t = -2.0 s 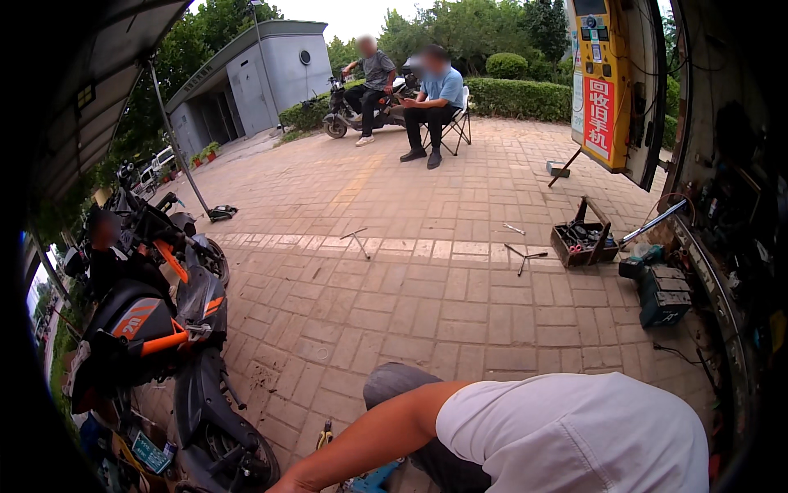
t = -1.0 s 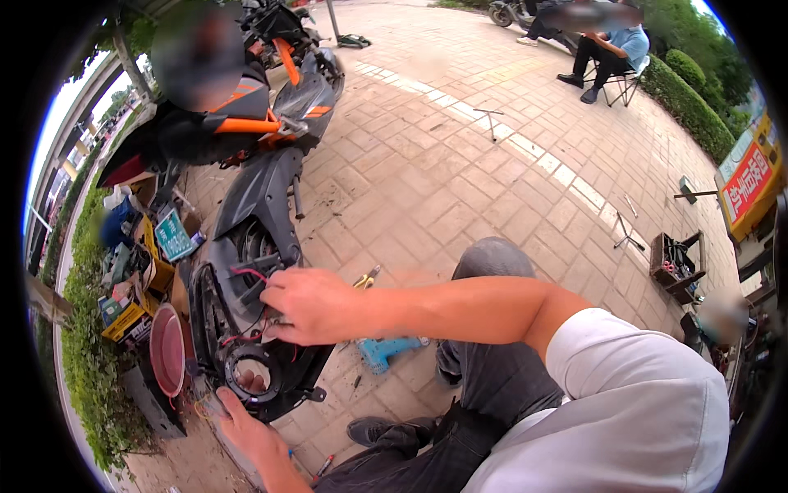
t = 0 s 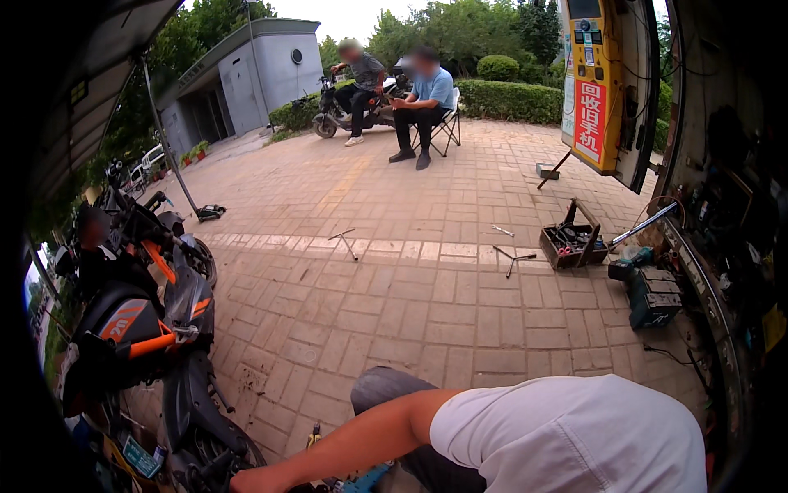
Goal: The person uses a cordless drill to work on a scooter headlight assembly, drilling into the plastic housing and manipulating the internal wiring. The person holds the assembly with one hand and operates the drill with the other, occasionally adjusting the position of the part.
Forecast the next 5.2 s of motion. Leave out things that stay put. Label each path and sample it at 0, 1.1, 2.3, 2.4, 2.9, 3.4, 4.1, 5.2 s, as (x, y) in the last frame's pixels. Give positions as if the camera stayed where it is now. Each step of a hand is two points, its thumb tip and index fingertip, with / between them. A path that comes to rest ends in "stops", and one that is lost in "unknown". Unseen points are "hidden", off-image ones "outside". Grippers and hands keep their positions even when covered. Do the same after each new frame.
black scooter headlight assembly with wires: (207, 478) hidden hidden hidden outside outside outside outside
teal cordless drill: (366, 481) (366, 481) (366, 481) (366, 481) (327, 481) (226, 489) outside outside
right hand: outside outside (371, 492)/(361, 486) (379, 492)/(365, 484) (379, 485)/(357, 474) (275, 462)/(276, 455) outside outside

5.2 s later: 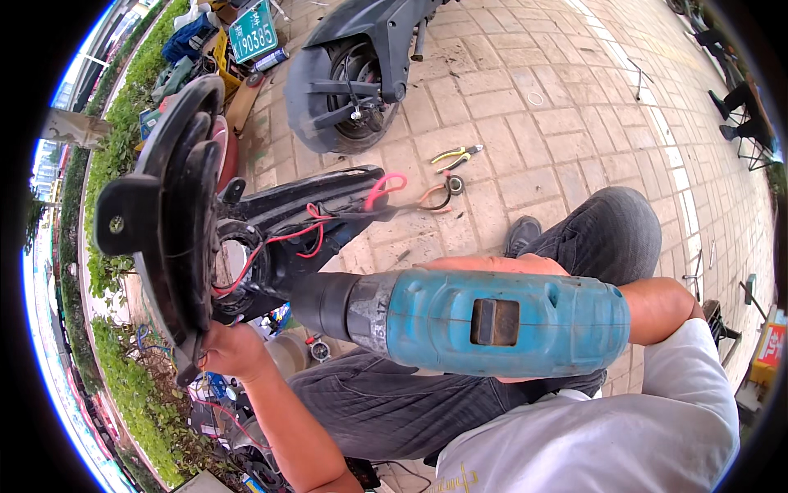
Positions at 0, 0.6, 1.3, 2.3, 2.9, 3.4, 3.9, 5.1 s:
black scooter headlight assembly with wires: (222, 234) (224, 233) (221, 231) (220, 223) (232, 219) (222, 212) (224, 204) (236, 194)
teal cordless drill: (465, 320) (463, 317) (459, 310) (466, 311) (458, 312) (452, 322) (447, 324) (439, 311)
left hand: (193, 323)/(174, 294) (189, 313)/(178, 291) (188, 324)/(193, 287) (187, 313)/(176, 292) (196, 305)/(191, 282) (177, 304)/(192, 275) (166, 293)/(182, 262) (164, 270)/(192, 257)
right hand: (494, 379)/(430, 284) (490, 382)/(428, 283) (497, 376)/(431, 288) (503, 367)/(442, 303) (495, 357)/(443, 305) (483, 367)/(441, 324) (441, 327)/(417, 339) (445, 352)/(435, 346)

